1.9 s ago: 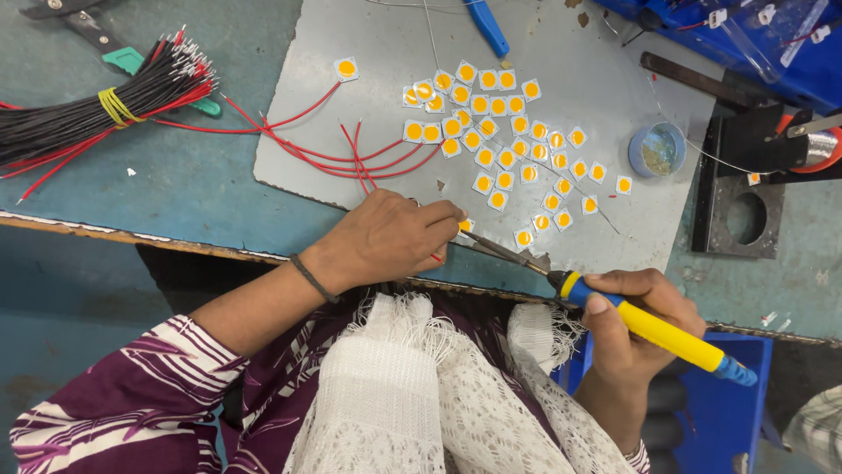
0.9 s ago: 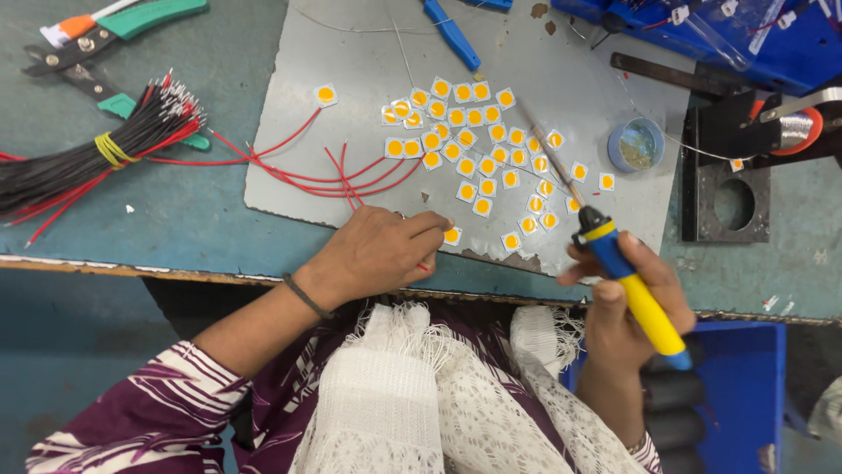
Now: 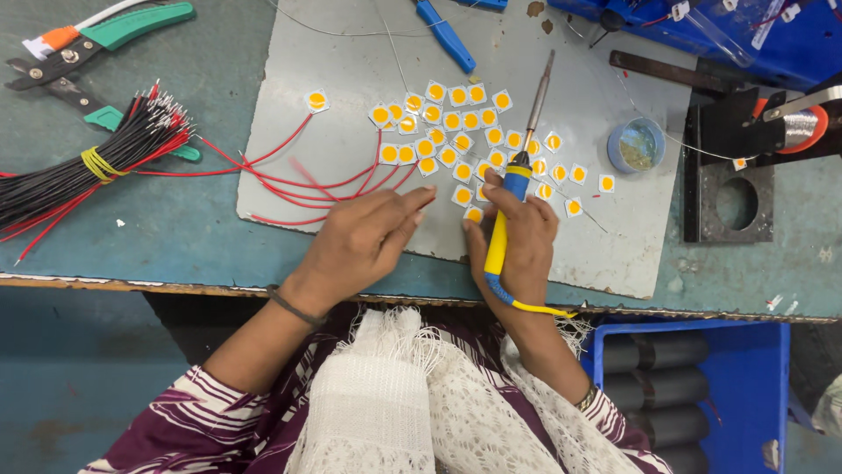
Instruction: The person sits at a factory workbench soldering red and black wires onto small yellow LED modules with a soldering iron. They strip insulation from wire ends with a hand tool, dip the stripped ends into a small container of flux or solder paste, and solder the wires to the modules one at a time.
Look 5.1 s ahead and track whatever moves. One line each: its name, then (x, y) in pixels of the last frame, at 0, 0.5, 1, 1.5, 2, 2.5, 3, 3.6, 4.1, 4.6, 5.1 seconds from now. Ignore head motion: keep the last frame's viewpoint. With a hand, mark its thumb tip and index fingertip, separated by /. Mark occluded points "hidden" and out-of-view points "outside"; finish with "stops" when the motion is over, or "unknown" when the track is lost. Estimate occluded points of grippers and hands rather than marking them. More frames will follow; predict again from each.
yellow and blue soldering iron: (514, 184) (494, 204) (524, 222) (590, 291) (573, 287) (590, 284) (666, 275) (674, 266) (673, 265) (671, 267) (692, 281)
bunch of red wires with LED modules attached: (313, 182) (313, 182) (313, 182) (313, 182) (313, 182) (313, 182) (313, 182) (334, 180) (347, 138) (382, 55) outside
small yellow LED module: (474, 216) (450, 232) (453, 232) (453, 232) (453, 232) (455, 233) (451, 205) hidden hidden hidden hidden
left hand: (418, 221)/(430, 196) (430, 249)/(423, 241) (433, 250)/(433, 235) (432, 248)/(431, 239) (434, 250)/(434, 238) (437, 250)/(435, 239) (429, 234)/(422, 234) (355, 195)/(324, 177) (321, 144)/(309, 137) unknown
right hand: (469, 225)/(487, 193) (455, 240)/(467, 212) (501, 249)/(512, 221) (606, 293)/(603, 278) (576, 289)/(577, 272) (596, 285)/(595, 272) (700, 283)/(697, 264) (708, 276)/(702, 261) (709, 276)/(696, 260) (701, 279)/(690, 268) (716, 297)/(723, 275)

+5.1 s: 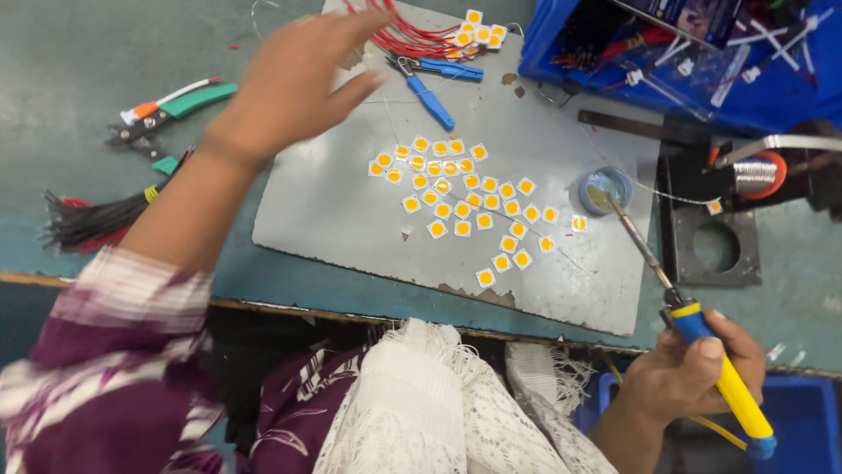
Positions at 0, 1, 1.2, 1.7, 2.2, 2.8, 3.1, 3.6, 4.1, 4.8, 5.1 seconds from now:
yellow and blue soldering iron: (692, 327) outside hidden hidden hidden hidden hidden hidden hidden hidden hidden
banded bundle of black and red wires: (112, 215) (136, 219) (308, 263) (397, 281) (353, 306) (358, 304) (370, 307) (377, 294) (357, 300) (360, 299) (349, 302)
left hand: (377, 84)/(382, 23) (169, 209)/(148, 187) (318, 276)/(313, 246) (420, 289)/(430, 270) (344, 270)/(383, 261) (339, 269)/(387, 262) (355, 288)/(391, 259) (406, 305)/(393, 244) (366, 261)/(384, 260) (374, 265)/(383, 268) (362, 275)/(368, 278)
right hand: (715, 344)/(725, 322) outside (838, 278)/(826, 275) (672, 275)/(665, 274) (392, 291)/(391, 247) (385, 280)/(390, 257) (390, 282)/(392, 268) (394, 277)/(383, 270) (392, 270)/(386, 263) (399, 277)/(395, 263) (390, 286)/(390, 271)

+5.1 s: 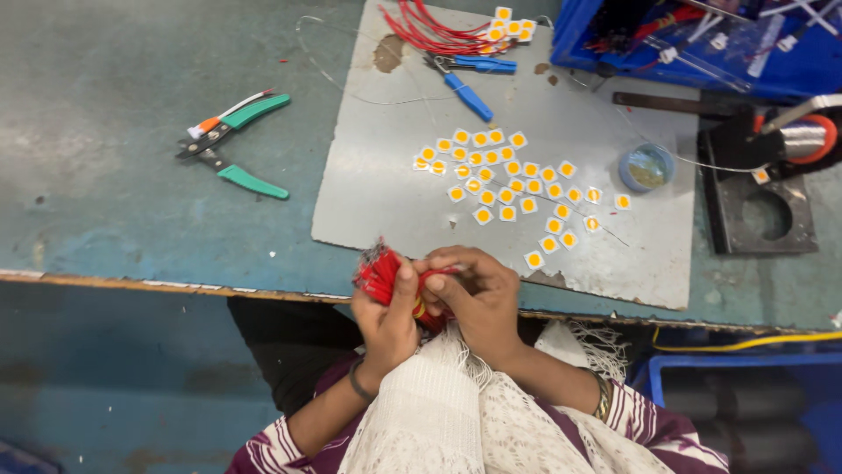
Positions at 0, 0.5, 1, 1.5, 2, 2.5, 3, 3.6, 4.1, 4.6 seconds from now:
banded bundle of black and red wires: (401, 292) (407, 331) (249, 200) (272, 231) stops
small bunch of red wires: (438, 276) (506, 251) (503, 211) (437, 251) (435, 236) (445, 249) (443, 249) (450, 235) (452, 241) (440, 253)
left hand: (407, 269)/(413, 273) (438, 320)/(421, 307) (276, 206)/(251, 171) (433, 269)/(443, 257) (436, 255)/(441, 238) (453, 264)/(459, 243) (452, 257)/(454, 250) (450, 248)/(469, 250) (454, 254)/(472, 255) (463, 264)/(470, 262)
right hand: (434, 278)/(434, 264) (567, 215)/(561, 207) (548, 197)/(544, 182) (447, 250)/(449, 206) (436, 261)/(454, 183) (459, 243)/(462, 185) (458, 234)/(452, 200) (465, 241)/(461, 195) (476, 230)/(471, 231) (472, 243)/(469, 207)

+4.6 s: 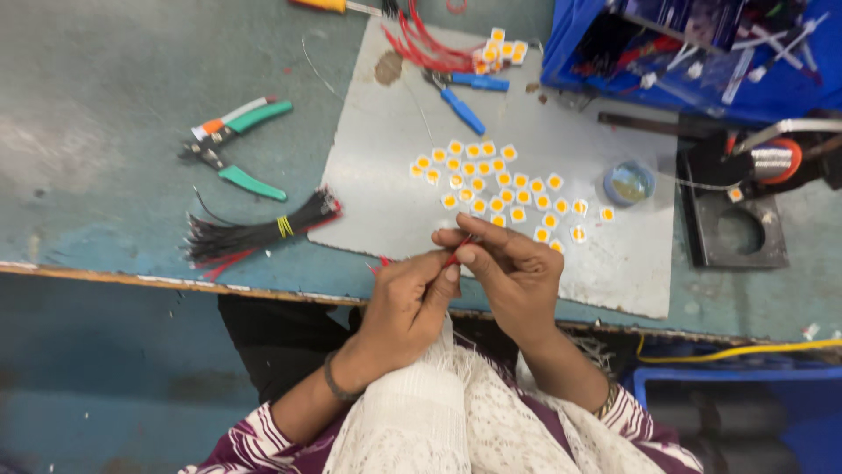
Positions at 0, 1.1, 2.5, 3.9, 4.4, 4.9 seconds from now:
small bunch of red wires: (432, 259) (356, 268) (410, 289) (414, 286) (417, 288) (421, 286)
blue-handled cutters: (462, 93) (487, 93) (488, 329) (503, 331) (501, 325) (506, 324)
left hand: (454, 270)/(460, 269) (404, 256)/(399, 247) (450, 296)/(450, 299) (454, 295)/(457, 293) (456, 298)/(459, 291) (456, 290)/(457, 288)
right hand: (463, 250)/(461, 215) (500, 124)/(484, 40) (472, 358)/(459, 311) (474, 358)/(474, 322) (474, 353)/(472, 317) (478, 356)/(476, 312)

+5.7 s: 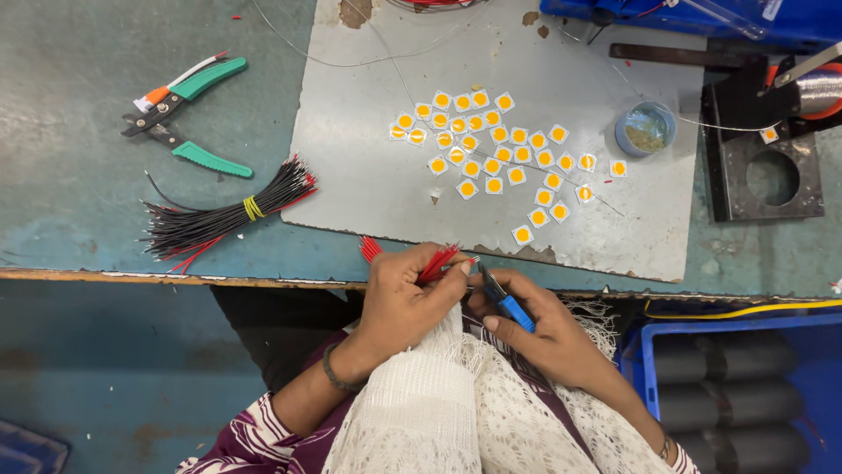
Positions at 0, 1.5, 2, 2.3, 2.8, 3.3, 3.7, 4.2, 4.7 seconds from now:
small bunch of red wires: (416, 265) (418, 276) (419, 278) (423, 275) (420, 276) (386, 301) (372, 304) (403, 288) (408, 288)
blue-handled cutters: (503, 300) (504, 311) (508, 312) (512, 309) (510, 312) (474, 320) (475, 301) (497, 298) (497, 299)
left hand: (463, 269)/(458, 269) (465, 282)/(463, 281) (465, 285)/(462, 287) (471, 283)/(459, 291) (468, 286)/(460, 292) (426, 308)/(425, 312) (410, 297)/(409, 290) (442, 279)/(434, 287) (443, 283)/(446, 285)
right hand: (488, 324)/(474, 283) (486, 328)/(478, 307) (487, 342)/(477, 299) (493, 339)/(481, 298) (491, 341)/(478, 303) (458, 345)/(454, 321) (464, 330)/(452, 307) (483, 325)/(466, 289) (482, 328)/(464, 287)

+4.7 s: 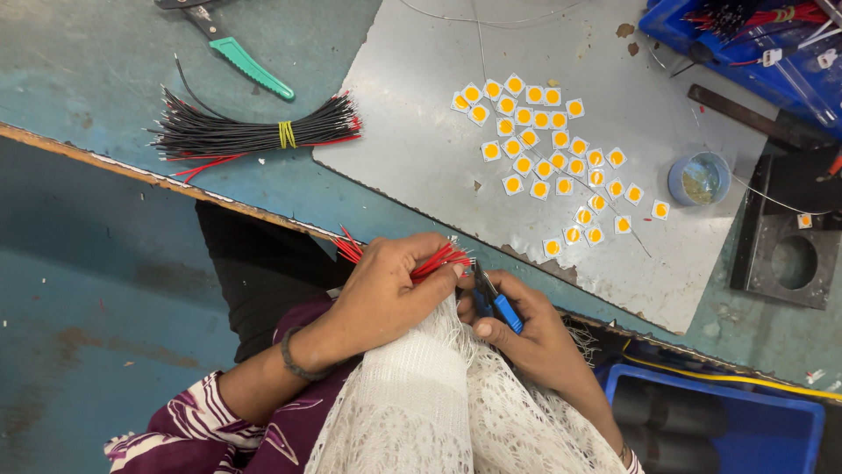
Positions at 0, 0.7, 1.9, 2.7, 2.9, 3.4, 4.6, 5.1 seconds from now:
small bunch of red wires: (412, 266) (410, 270) (408, 272) (414, 274) (415, 274) (417, 272) (407, 275) (400, 295)
left hand: (450, 272)/(451, 274) (450, 275)/(444, 277) (448, 275)/(439, 279) (454, 273)/(451, 265) (455, 274)/(449, 270) (455, 275)/(453, 270) (444, 275)/(442, 269) (443, 290)/(437, 287)
right hand: (472, 326)/(461, 281) (472, 330)/(464, 293) (458, 326)/(458, 300) (468, 331)/(463, 286) (471, 330)/(465, 284) (475, 319)/(468, 280) (463, 314)/(456, 292) (470, 341)/(463, 300)

